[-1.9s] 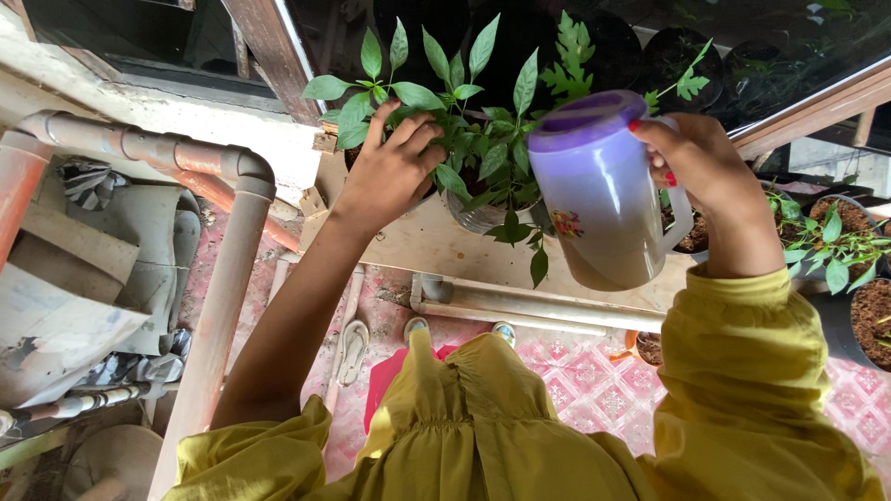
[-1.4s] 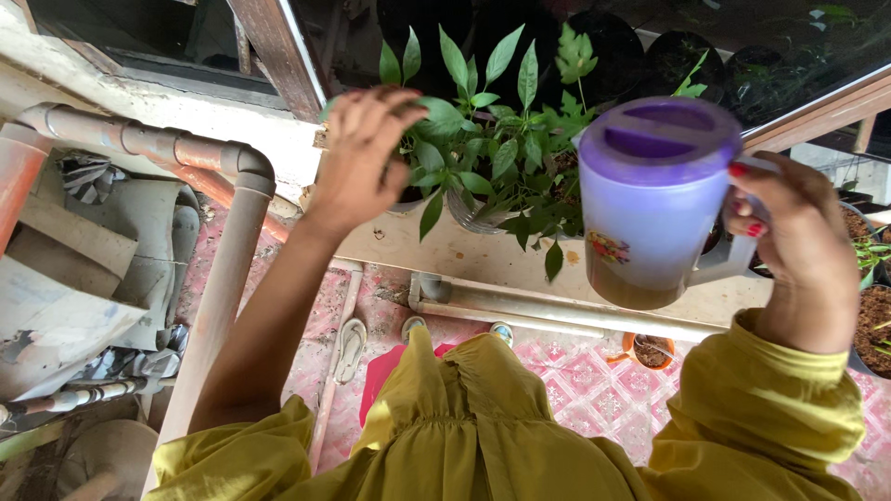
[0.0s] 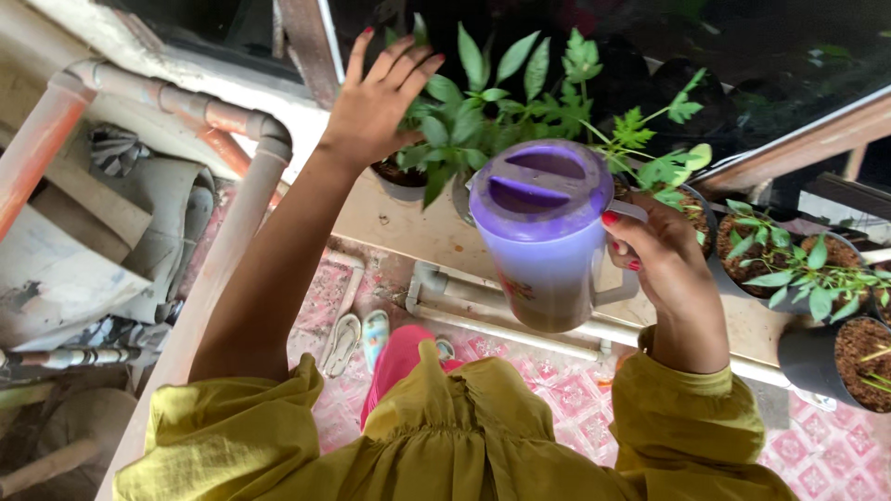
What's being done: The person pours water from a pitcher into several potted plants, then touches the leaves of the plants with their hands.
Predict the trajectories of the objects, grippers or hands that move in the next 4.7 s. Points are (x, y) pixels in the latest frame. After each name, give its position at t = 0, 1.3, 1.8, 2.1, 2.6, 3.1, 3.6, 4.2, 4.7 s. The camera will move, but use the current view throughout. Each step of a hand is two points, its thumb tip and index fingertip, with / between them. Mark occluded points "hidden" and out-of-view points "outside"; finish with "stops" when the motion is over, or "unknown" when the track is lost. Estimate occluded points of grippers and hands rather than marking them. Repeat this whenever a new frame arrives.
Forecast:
translucent plastic pitcher with purple lid: (544, 234) (599, 222) (604, 225) (606, 226) (601, 228) (609, 226) (607, 234) (684, 341) outside
left hand: (422, 139)/(436, 56) (408, 70)/outside (408, 79)/outside (413, 82)/outside (418, 87)/outside (424, 87)/outside (438, 113)/(462, 58) (598, 305)/(641, 285) outside/(764, 482)
right hand: (612, 223)/(606, 206) (652, 167)/(660, 200) (657, 165)/(665, 200) (655, 167)/(663, 202) (649, 170)/(657, 209) (657, 164)/(664, 204) (688, 222)/(684, 227) (800, 466)/(753, 436) outside

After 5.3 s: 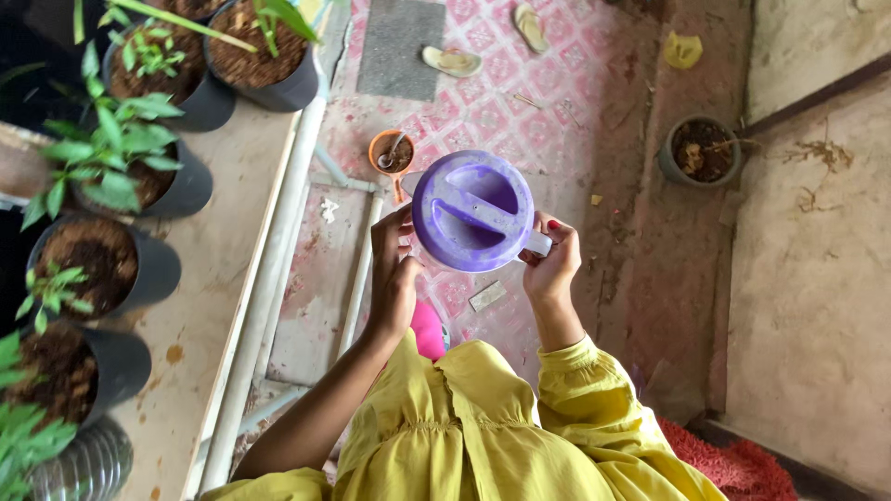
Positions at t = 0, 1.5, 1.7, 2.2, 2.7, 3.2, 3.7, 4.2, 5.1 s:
translucent plastic pitcher with purple lid: (471, 214) outside outside outside outside outside outside outside outside
left hand: (415, 265)/(413, 208) outside outside outside outside outside outside outside outside
right hand: (558, 224)/(543, 244) outside outside outside outside outside outside outside outside

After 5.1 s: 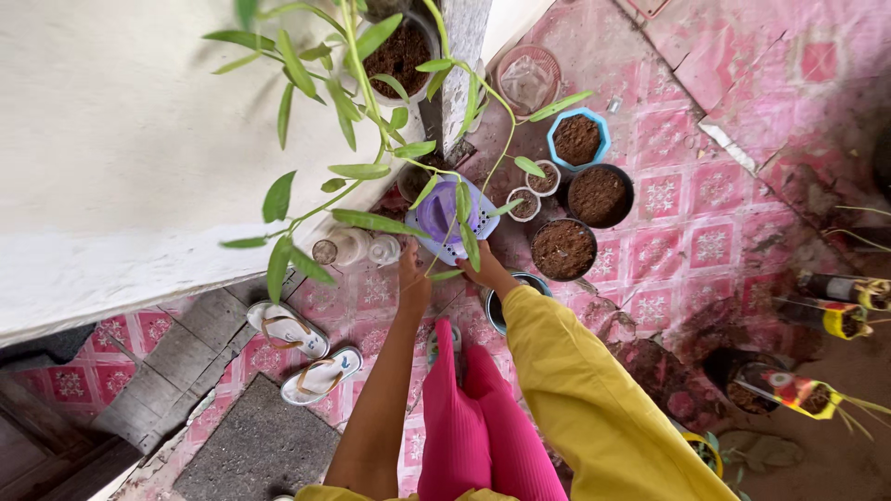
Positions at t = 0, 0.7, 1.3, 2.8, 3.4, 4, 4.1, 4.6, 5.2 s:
left hand: (420, 271)/(414, 239) (371, 353)/(346, 334) outside outside outside outside outside outside outside
right hand: (453, 258)/(461, 229) (422, 342)/(420, 321) (239, 484)/(215, 471) outside outside outside outside outside outside

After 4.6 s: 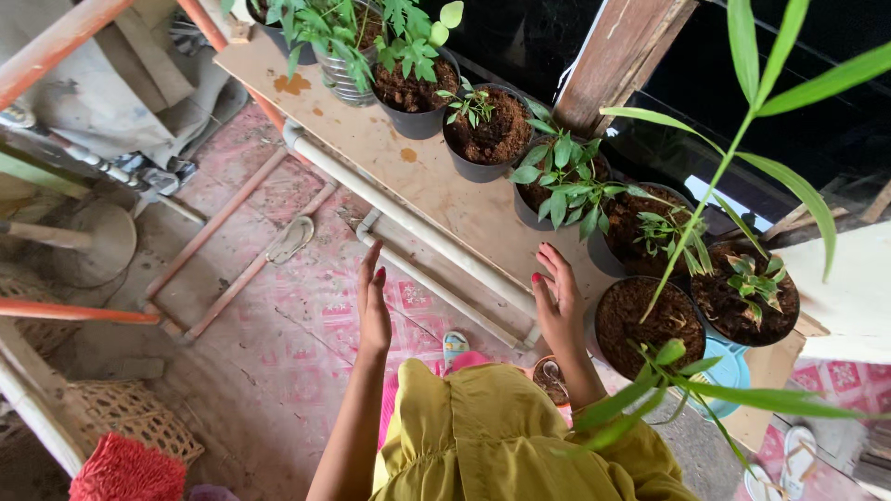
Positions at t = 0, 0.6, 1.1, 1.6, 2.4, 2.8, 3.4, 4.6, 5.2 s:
left hand: (377, 276)/(376, 243) (344, 192)/(359, 171) (325, 169)/(338, 153) (326, 135)/(340, 128) (398, 170)/(408, 166) (403, 172)/(412, 169) (396, 179)/(402, 178) (383, 136)/(397, 151) (400, 155)/(412, 158)
right hand: (536, 277)/(546, 246) (522, 253)/(533, 235) (478, 218)/(484, 201) (427, 215)/(425, 205) (417, 164)/(413, 159) (418, 158)/(416, 156) (408, 148)/(409, 149) (424, 150)/(419, 152) (409, 139)/(404, 139)

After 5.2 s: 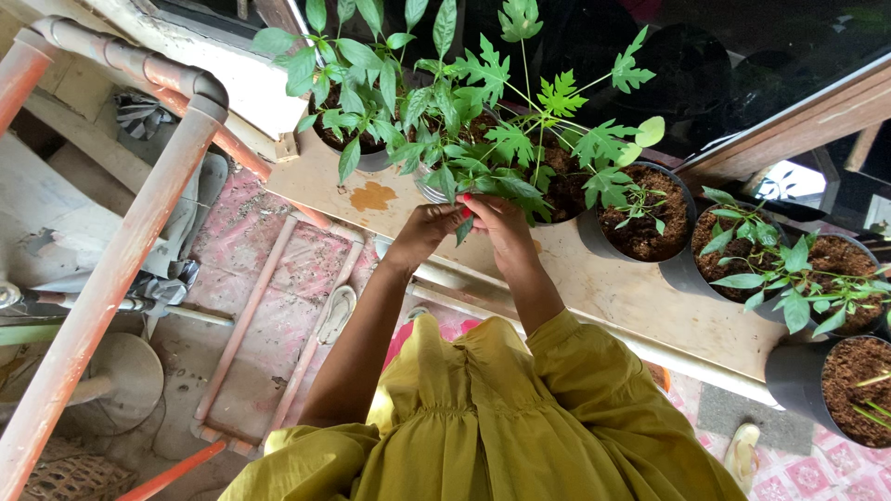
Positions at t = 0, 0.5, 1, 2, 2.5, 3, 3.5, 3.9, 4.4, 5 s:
left hand: (462, 216)/(473, 215) (452, 203)/(466, 216) (464, 235)/(475, 233) (383, 182)/(387, 179) (439, 163)/(437, 161) (446, 127)/(446, 149) (449, 120)/(440, 131) (453, 114)/(447, 130) (455, 114)/(456, 124) (460, 128)/(460, 137)
right hand: (472, 199)/(463, 199) (472, 197)/(464, 199) (470, 199)/(462, 198) (503, 225)/(507, 222) (462, 139)/(469, 132) (463, 129)/(463, 127) (465, 130)/(467, 133) (462, 136)/(464, 136) (461, 154)/(468, 156) (468, 179)/(476, 171)

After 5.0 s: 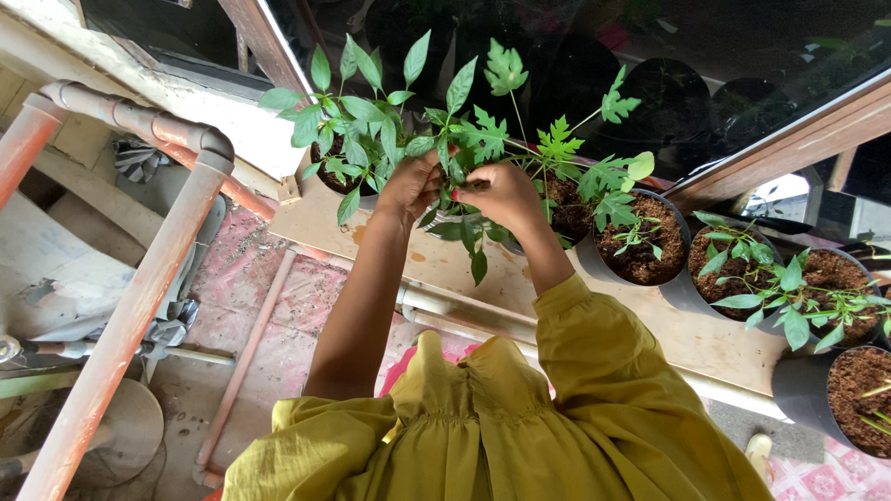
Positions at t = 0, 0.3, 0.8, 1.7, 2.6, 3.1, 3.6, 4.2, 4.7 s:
left hand: (446, 148)/(447, 156) (441, 171)/(445, 162) (423, 220)/(425, 199) (390, 176)/(341, 131) (648, 249)/(682, 208) (796, 246)/(832, 221) (827, 214)/(842, 205) (841, 221)/(846, 214) (844, 220)/(848, 213)
right hand: (454, 195)/(463, 187) (465, 187)/(483, 164) (477, 182)/(486, 160) (488, 205)/(516, 157) (775, 363)/(801, 353) (828, 388)/(856, 375) (878, 341)/outside (883, 238)/outside (875, 240)/(890, 231)

